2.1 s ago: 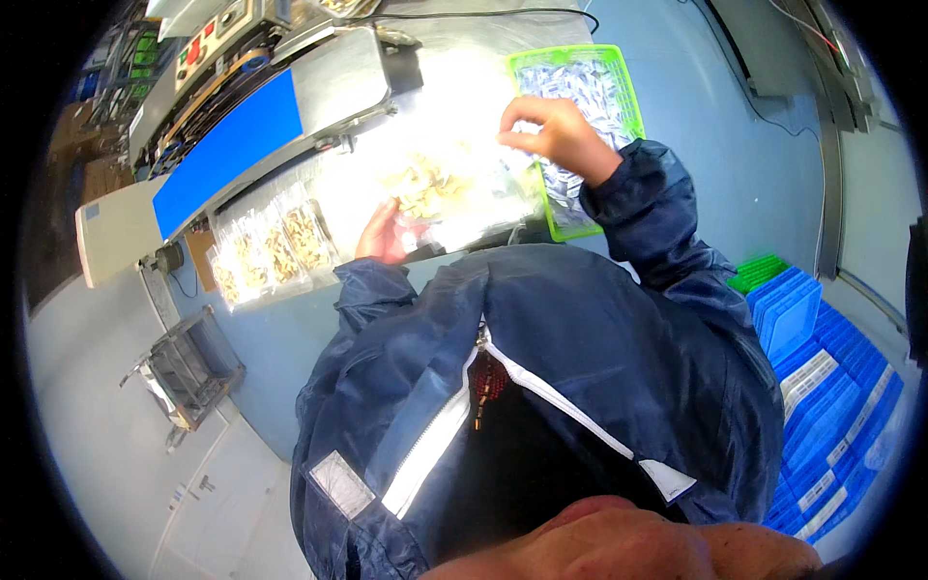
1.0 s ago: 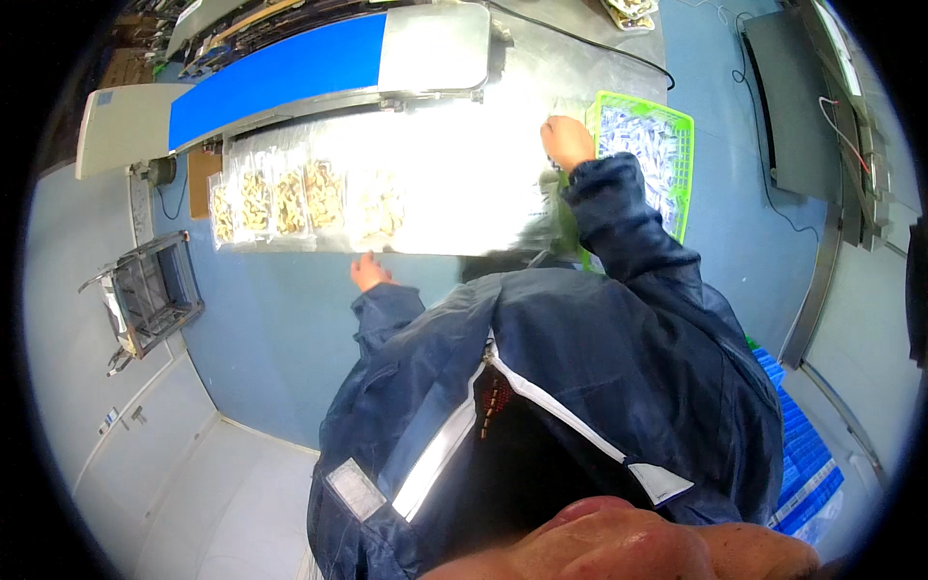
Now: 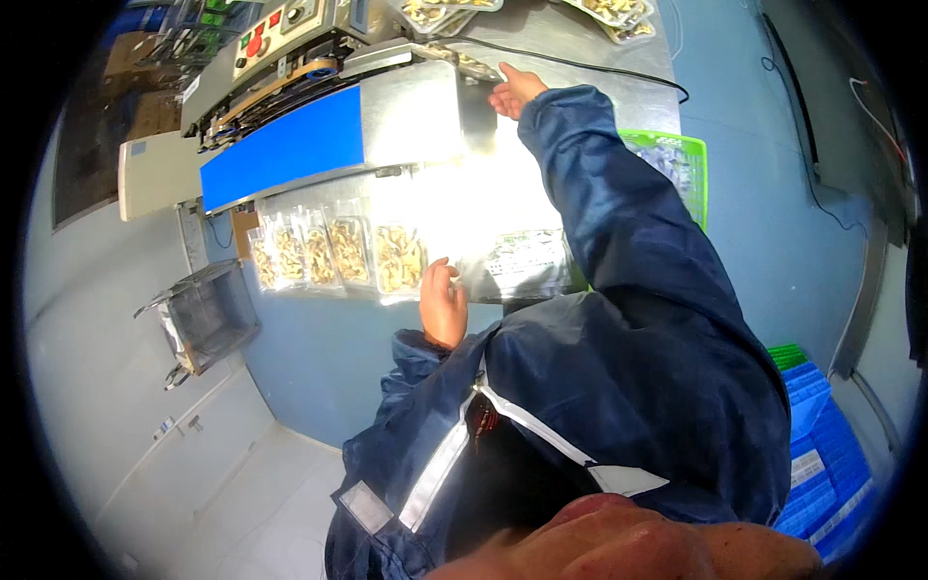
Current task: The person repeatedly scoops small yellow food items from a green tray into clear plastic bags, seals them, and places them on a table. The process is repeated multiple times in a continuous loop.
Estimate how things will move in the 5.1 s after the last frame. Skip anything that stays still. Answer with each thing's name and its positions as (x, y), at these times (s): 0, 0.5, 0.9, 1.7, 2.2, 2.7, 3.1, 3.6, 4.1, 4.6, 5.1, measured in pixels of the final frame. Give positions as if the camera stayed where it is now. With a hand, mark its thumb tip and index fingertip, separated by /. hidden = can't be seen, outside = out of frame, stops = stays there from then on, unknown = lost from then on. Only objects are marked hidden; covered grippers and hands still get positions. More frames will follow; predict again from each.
clear tray of yellow food slices: (467, 64) (559, 78) (525, 296) (499, 272) (508, 273) (469, 283) (478, 275) (485, 276) (478, 277) (460, 286) (450, 319)
clear plastic bag: (461, 236) (451, 236) (474, 265) (488, 259) (507, 276) (474, 286) (484, 278) (493, 279) (488, 280) (469, 289) (455, 320)
small white sachet: hidden hidden hidden hidden hidden hidden hidden hidden (647, 201) (547, 295) (506, 315)
left hand: (457, 287)/(453, 276) (458, 264)/(451, 265) (480, 263)/(472, 255) (500, 282)/(503, 268) (461, 259)/(429, 222) (420, 264)/(426, 258) (431, 254)/(440, 246) (441, 251)/(449, 241) (436, 257)/(445, 246) (422, 269)/(445, 257) (421, 284)/(446, 266)
right hand: (501, 67)/(494, 88) (610, 102)/(603, 108) (587, 289)/(581, 291) (534, 269)/(536, 273) (550, 283)/(550, 279) (636, 253)/(650, 248) (648, 248)/(657, 245) (640, 199)/(647, 199) (646, 200)/(650, 204) (556, 282)/(557, 274) (503, 320)/(501, 295)

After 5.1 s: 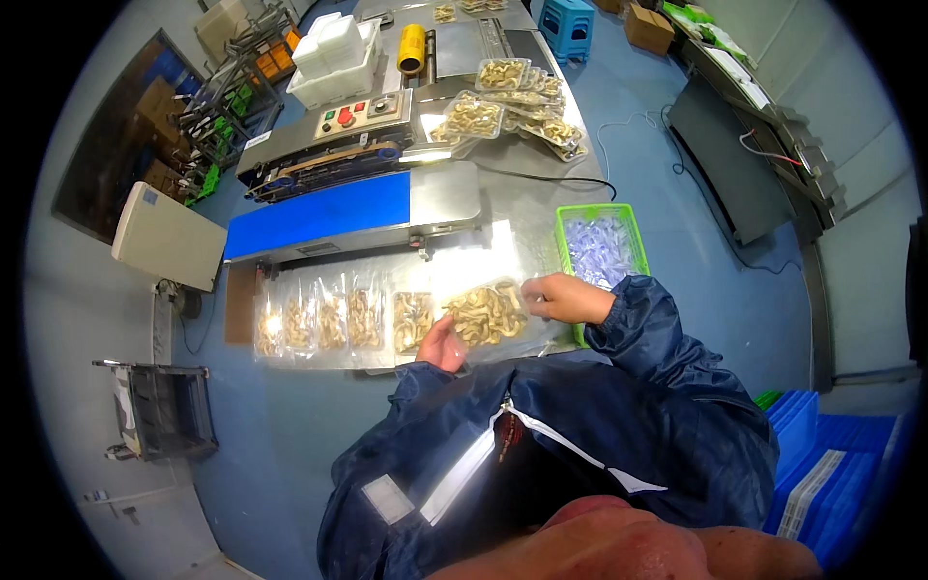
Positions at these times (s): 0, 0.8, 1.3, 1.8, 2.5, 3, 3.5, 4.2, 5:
clear tray of yellow food slices: (486, 313) (345, 325) (348, 311) stops
clear tray of yellow food slices: (476, 116) (476, 116) (476, 116) (476, 116) (476, 116) (476, 116) (477, 116) (519, 156) (545, 318)
clear plastic bag: (490, 315) (345, 317) (348, 305) stops
clear plastic bag: hidden (513, 268) (499, 259) (493, 252) (501, 250) (510, 260) (476, 279) (492, 267) (511, 287)
left hand: (448, 315)/(467, 303) (336, 346)/(345, 338) (343, 340)/(323, 353) (502, 270)/(499, 265) (523, 281)/(514, 274) (532, 284)/(527, 277) (476, 301)/(475, 298) (485, 287)/(480, 284) (507, 319)/(508, 309)
right hand: (530, 299)/(525, 287) (529, 292)/(537, 265) (509, 261)/(520, 253) (513, 272)/(524, 275) (536, 291)/(534, 274) (545, 250)/(536, 239) (506, 129)/(507, 135) (554, 166)/(559, 165) (568, 331)/(581, 329)

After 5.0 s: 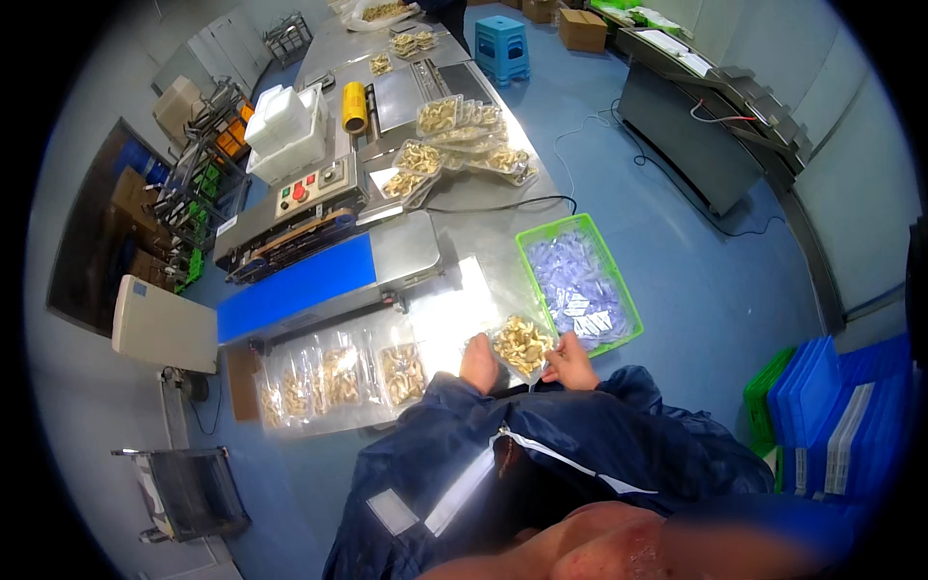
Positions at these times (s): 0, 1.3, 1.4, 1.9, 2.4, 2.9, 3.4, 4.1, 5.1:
clear tray of yellow food slices: (521, 345) (475, 282) (484, 282) (502, 309) (435, 336) (461, 323) (464, 335) (468, 341) (471, 345)
clear plastic bag: (486, 322) (474, 283) (483, 283) (505, 317) (437, 335) (466, 324) (470, 335) (475, 342) (477, 341)
left hand: (489, 353)/(487, 343) (514, 313)/(511, 295) (520, 312)/(516, 292) (469, 316)/(480, 312) (409, 343)/(421, 341) (431, 328)/(442, 328) (433, 339)/(444, 333) (432, 344)/(449, 334) (442, 356)/(455, 340)
right hand: (548, 352)/(560, 347) (514, 310)/(509, 304) (517, 299)/(512, 297) (536, 305)/(530, 306) (573, 251)/(582, 252) (578, 310)/(579, 298) (552, 257)/(550, 255) (515, 307)/(508, 299) (502, 283)/(495, 295)

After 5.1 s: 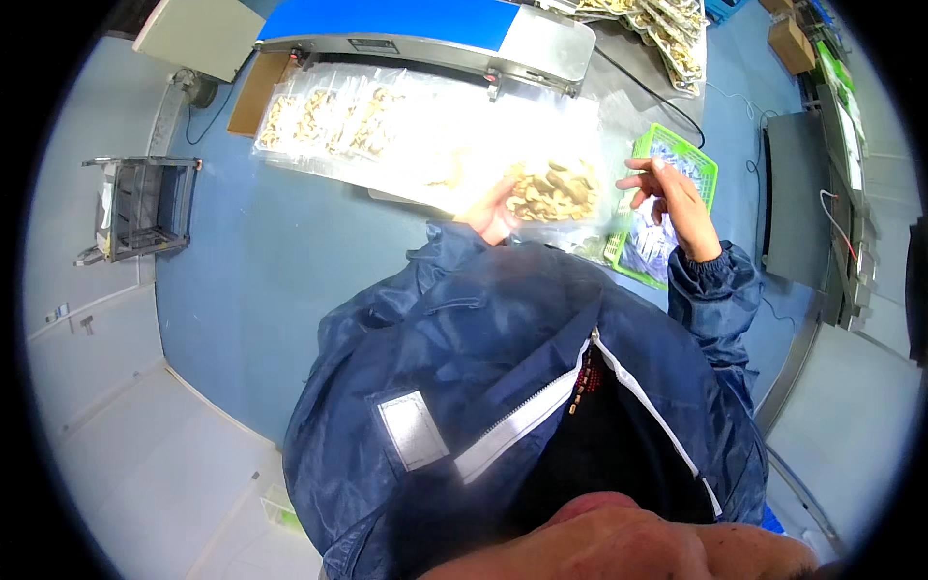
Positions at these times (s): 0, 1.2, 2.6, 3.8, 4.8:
clear tray of yellow food slices: (554, 191) (441, 142) stops
clear tray of yellow food slices: hidden hidden (680, 50) (617, 213) (619, 202)
clear plastic bag: (560, 191) (442, 136) stops
clear plastic bag: hidden (573, 165) (554, 157) (554, 168) (565, 172)
left hand: (513, 178)/(534, 170) (450, 192)/(428, 186) (539, 163)/(540, 155) (545, 178)/(539, 173) (551, 192)/(553, 178)
right hand: (646, 171)/(623, 171) (592, 137)/(597, 144) (681, 66)/(677, 70) (635, 234)/(628, 230) (629, 214)/(630, 223)

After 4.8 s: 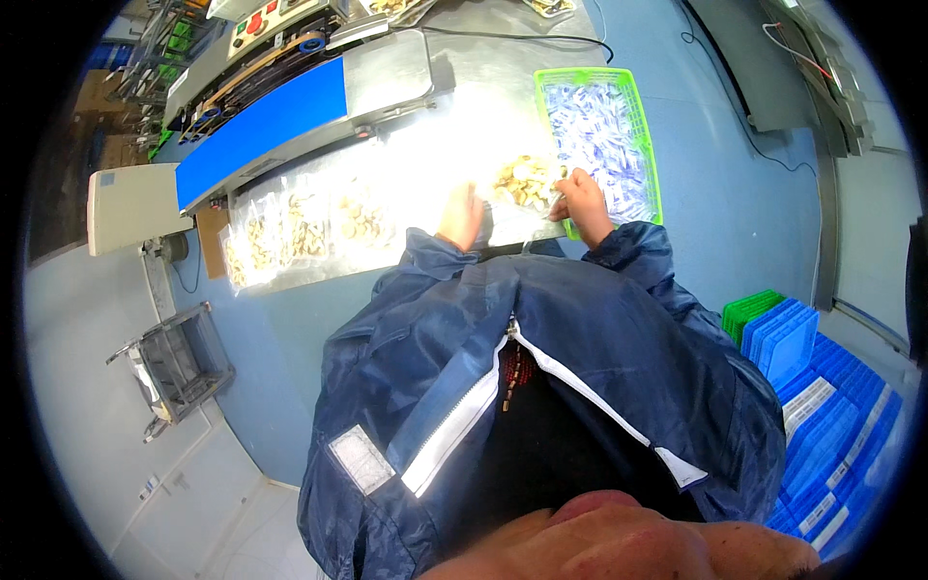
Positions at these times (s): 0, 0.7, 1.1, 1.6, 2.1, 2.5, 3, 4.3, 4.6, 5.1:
clear tray of yellow food slices: (528, 183) (502, 197) (501, 193) (487, 156) (499, 223) (461, 193) (450, 199) (460, 207) (454, 211) (340, 224)
clear plastic bag: (478, 174) (477, 171) (491, 173) (487, 156) (499, 223) (465, 192) (455, 198) (466, 206) (460, 211) (338, 218)
left hand: (477, 200)/(471, 187) (472, 200)/(468, 189) (490, 188)/(490, 171) (508, 194)/(507, 192) (472, 206)/(470, 187) (433, 192)/(439, 188) (419, 199)/(425, 195) (412, 215)/(433, 199) (407, 236)/(424, 215) (318, 253)/(322, 241)
right hand: (556, 182)/(561, 189) (529, 200)/(534, 206) (523, 196)/(528, 203) (509, 177)/(512, 185) (555, 225)/(556, 231) (600, 190)/(609, 181) (626, 162)/(618, 149) (504, 173)/(491, 150) (480, 173)/(471, 161) (466, 98)/(486, 83)

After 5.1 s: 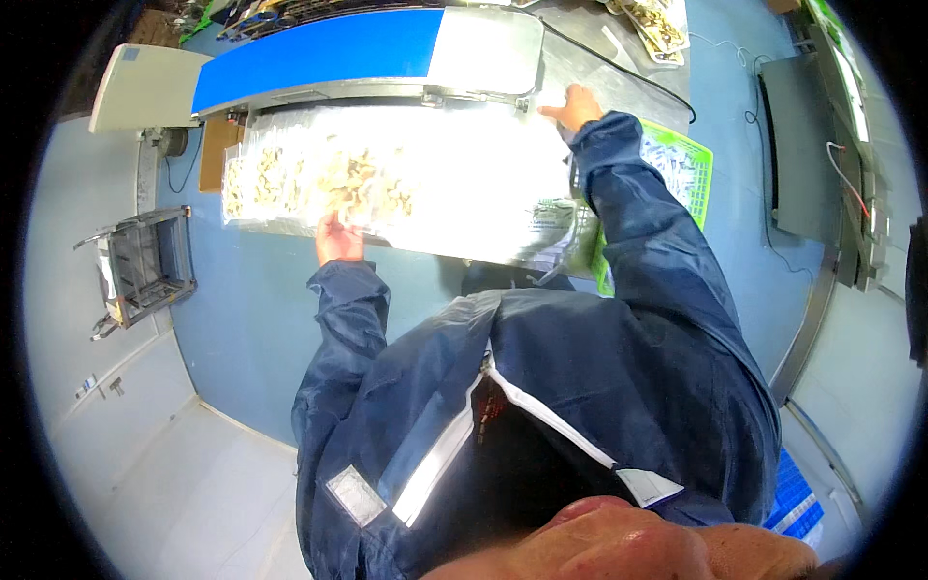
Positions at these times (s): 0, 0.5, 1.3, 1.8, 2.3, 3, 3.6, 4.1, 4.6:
clear tray of yellow food slices: (362, 184) (339, 162) stops
clear tray of yellow food slices: hidden hidden hidden hidden hidden outside (610, 129) (570, 261) (547, 249)
clear plastic bag: (362, 177) (340, 155) stops
clear plastic bag: (544, 145) (561, 152) (542, 224) (486, 200) (468, 210) (477, 189) (507, 173) (537, 200) (529, 210)
left hand: (331, 211)/(339, 198) (337, 206)/(308, 200) (526, 238)/(527, 231) (446, 222)/(446, 214) (430, 233)/(429, 225) (469, 228)/(466, 221) (501, 199)/(496, 194) (528, 214)/(522, 201) (512, 235)/(510, 227)
right hand: (544, 104)/(569, 96) (581, 117)/(589, 126) (570, 242)/(572, 239) (622, 163)/(621, 161) (679, 128)/(681, 129) outside (684, 182)/(666, 161) (625, 282)/(612, 283) (588, 251)/(580, 241)

